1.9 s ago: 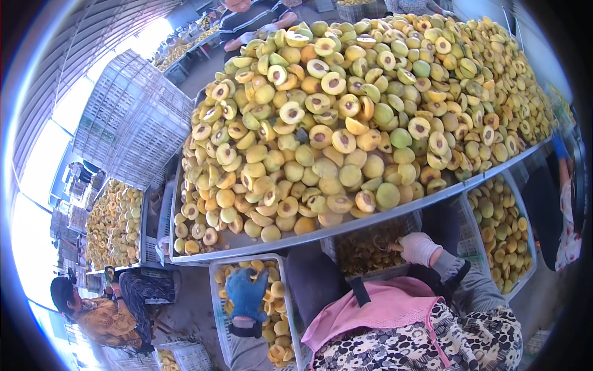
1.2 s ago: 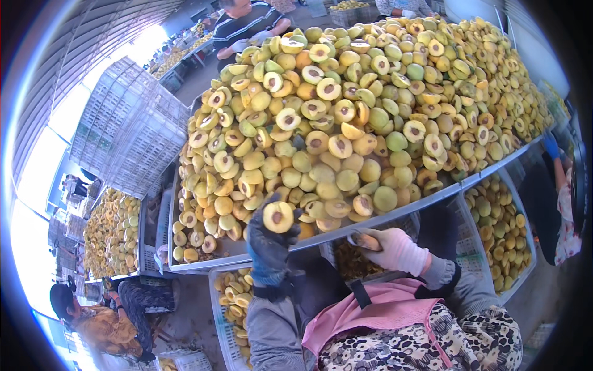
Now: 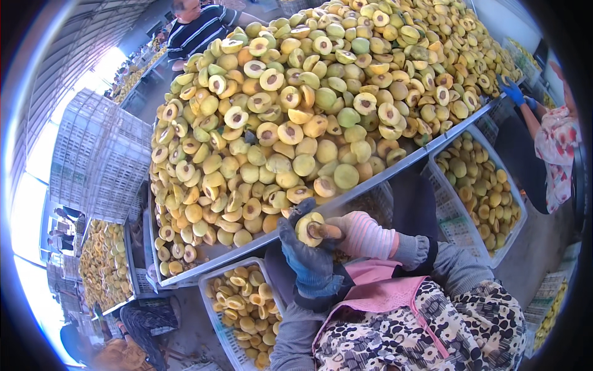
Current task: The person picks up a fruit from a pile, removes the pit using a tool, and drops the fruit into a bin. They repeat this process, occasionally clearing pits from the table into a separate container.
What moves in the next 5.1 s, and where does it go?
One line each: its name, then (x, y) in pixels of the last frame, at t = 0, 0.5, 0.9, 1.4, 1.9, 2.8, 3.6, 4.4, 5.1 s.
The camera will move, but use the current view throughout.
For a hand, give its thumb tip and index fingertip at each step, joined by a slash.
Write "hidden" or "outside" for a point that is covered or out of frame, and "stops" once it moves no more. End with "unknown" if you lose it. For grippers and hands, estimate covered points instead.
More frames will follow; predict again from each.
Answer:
wooden-handled pitting tool: (324, 231) (341, 244) (373, 226) (349, 242) (319, 222) (326, 224) (339, 242) (364, 224) (323, 229)
yellow peach half: (309, 229) (337, 233) hidden hidden hidden hidden hidden hidden hidden
yellow peach half: hidden hidden (253, 209) (257, 201) (279, 211) (309, 221) (327, 229) hidden hidden
left hand: (284, 220)/(299, 203) (329, 223)/(339, 216) (243, 267)/(241, 266) (263, 203)/(248, 207) (273, 207)/(268, 192) (272, 219)/(298, 200) (305, 202)/(332, 213) (237, 251)/(219, 250) (247, 228)/(239, 208)
right hand: (330, 237)/(319, 227) (338, 259)/(329, 252) (382, 232)/(384, 227) (357, 243)/(357, 240) (321, 231)/(313, 208) (326, 231)/(321, 220) (337, 258)/(332, 257) (370, 228)/(368, 224) (323, 237)/(312, 216)

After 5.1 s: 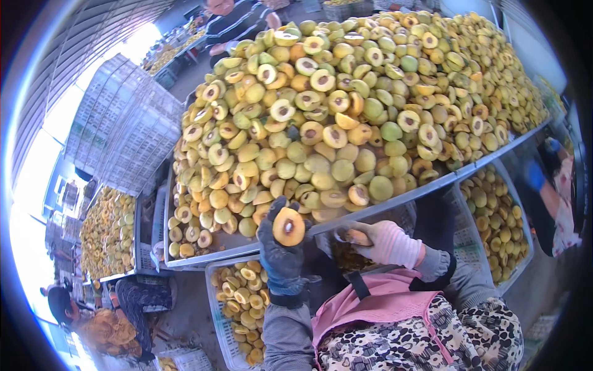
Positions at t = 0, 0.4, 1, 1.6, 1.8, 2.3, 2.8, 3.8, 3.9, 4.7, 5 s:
wooden-handled pitting tool: (353, 237) (357, 233) (360, 240) (361, 245) (368, 248) (369, 251) (375, 235) (361, 229) (359, 230) (374, 246) (372, 247)
orange-yellow peach half: (288, 227) (338, 231) (344, 237) (352, 239) (369, 246) (306, 240) hidden hidden hidden hidden hidden
orange-yellow peach half: hidden (260, 215) (260, 215) (260, 215) (260, 215) (260, 215) (260, 215) (261, 212) (277, 217) (350, 235) (357, 234)
left hand: (282, 223)/(274, 202) (346, 226)/(340, 209) (336, 227)/(335, 211) (357, 227)/(346, 215) (354, 229)/(355, 223) (291, 234)/(294, 224) (272, 322)/(260, 316) (266, 211)/(251, 206) (275, 213)/(269, 206) (370, 227)/(362, 213) (362, 223)/(367, 215)
right hand: (352, 244)/(344, 222) (356, 239)/(353, 217) (358, 246)/(353, 228) (360, 250)/(355, 235) (366, 252)/(360, 242) (366, 255)/(361, 248) (389, 238)/(390, 233) (362, 236)/(358, 221) (358, 238)/(354, 220) (373, 254)/(367, 239) (371, 257)/(365, 246)

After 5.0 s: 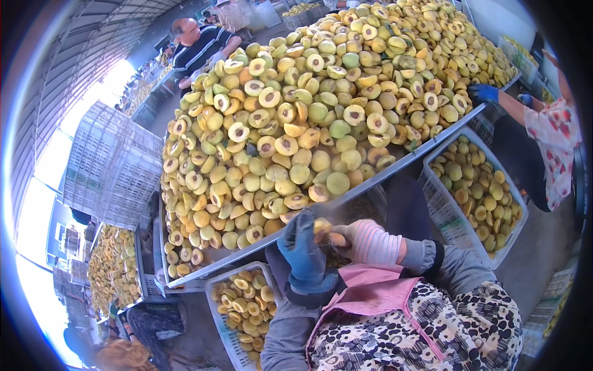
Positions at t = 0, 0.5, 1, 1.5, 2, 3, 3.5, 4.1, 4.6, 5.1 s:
wooden-handled pitting tool: (334, 238) (370, 229) (342, 226) (311, 223) (317, 229) (320, 232) (333, 244) (364, 226) (352, 230) (320, 226)
greenish-yellow peach half: (255, 234) (255, 234) (252, 228) (287, 221) (297, 227) (302, 229) (314, 234) hidden hidden hidden
pale yellow peach half: (244, 240) (244, 240) (244, 240) (244, 240) (244, 240) (244, 240) (244, 240) (244, 240) (246, 232) (299, 225)
left hand: (309, 217)/(316, 209) (254, 258)/(246, 256) (252, 221)/(245, 222) (258, 214)/(278, 198) (267, 221)/(293, 204) (285, 219)/(292, 209) (312, 218)/(319, 211) (247, 261)/(238, 261) (245, 224)/(242, 223) (302, 218)/(293, 203)
right hand: (333, 247)/(328, 238) (374, 230)/(378, 228) (343, 235)/(340, 223) (315, 229)/(307, 208) (327, 234)/(317, 219) (319, 232)/(319, 227) (334, 259)/(330, 259) (375, 227)/(362, 228) (360, 234)/(357, 225) (330, 234)/(315, 209)

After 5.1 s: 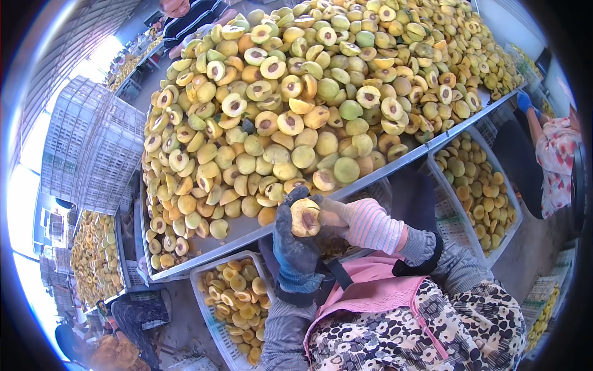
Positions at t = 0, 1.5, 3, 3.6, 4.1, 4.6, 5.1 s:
wooden-handled pitting tool: (326, 219) (343, 239) (326, 223) (312, 232) (331, 213) (338, 225) (339, 244)
pale yellow peach half: (305, 218) (337, 228) hidden hidden hidden hidden hidden
yellow peach half: hidden hidden (305, 224) (305, 232) (316, 226) (327, 220) (336, 226)
left hand: (311, 211)/(298, 192) (325, 214)/(331, 212) (302, 220)/(299, 198) (310, 219)/(302, 207) (329, 200)/(323, 188) (317, 209)/(321, 197) (323, 210)/(336, 207)
right hand: (337, 228)/(320, 198) (342, 250)/(337, 239) (337, 234)/(320, 203) (323, 238)/(319, 231) (331, 222)/(332, 219) (343, 232)/(336, 220) (339, 249)/(339, 243)

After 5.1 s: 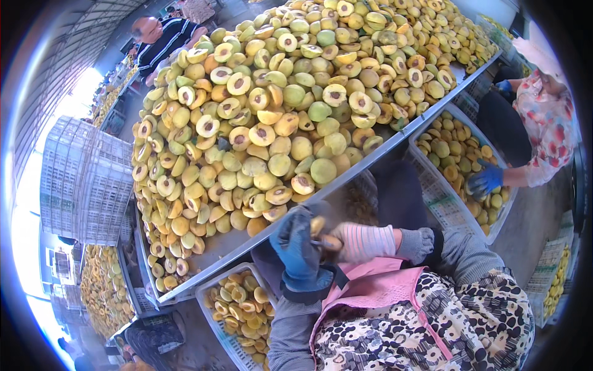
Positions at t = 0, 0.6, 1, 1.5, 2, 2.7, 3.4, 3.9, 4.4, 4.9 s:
wooden-handled pitting tool: (327, 243) (354, 225) (340, 234) (306, 220) (313, 224) (320, 237) (331, 250) (344, 226) (306, 226) (312, 222)
orange peach half: (258, 225) (258, 225) (266, 224) (276, 223) (294, 226) (302, 231) (283, 244) hidden hidden hidden
yellow peach half: hidden hidden hidden hidden hidden hidden hidden (250, 214) (262, 226) (289, 224)
left hand: (300, 212)/(315, 208) (239, 264)/(229, 264) (262, 218)/(245, 218) (244, 215)/(265, 197) (267, 220)/(285, 202) (295, 220)/(278, 205) (261, 230)/(279, 228) (258, 218)/(238, 211) (255, 222)/(250, 211) (296, 215)/(278, 202)
right hand: (328, 247)/(327, 241) (364, 227)/(361, 223) (350, 233)/(350, 230) (310, 231)/(298, 207) (330, 232)/(305, 207) (321, 245)/(320, 237) (337, 259)/(328, 257) (351, 228)/(356, 225) (309, 233)/(299, 213) (314, 230)/(306, 214)

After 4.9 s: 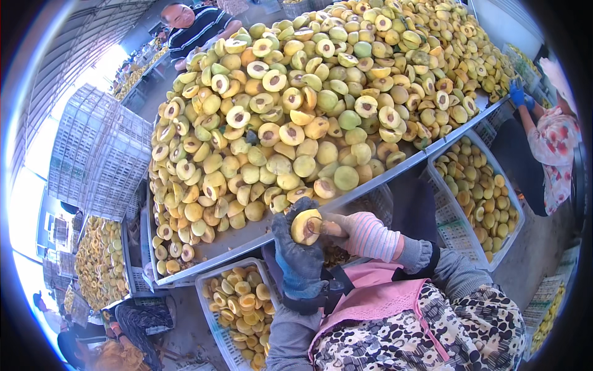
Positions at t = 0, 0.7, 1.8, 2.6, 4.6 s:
wooden-handled pitting tool: (327, 227) (331, 257) (328, 226) (332, 230) (372, 243)
yellow peach half: (307, 226) (325, 246) hidden hidden hidden
pale yellow peach half: hidden hidden (266, 220) (316, 231) hidden
left hand: (315, 219)/(299, 203) (312, 227)/(324, 221) (241, 218)/(256, 200) (319, 223)/(312, 208) (268, 296)/(258, 293)
right hand: (329, 235)/(323, 219) (325, 266)/(311, 260) (327, 234)/(321, 217) (346, 234)/(335, 223) (376, 250)/(382, 244)

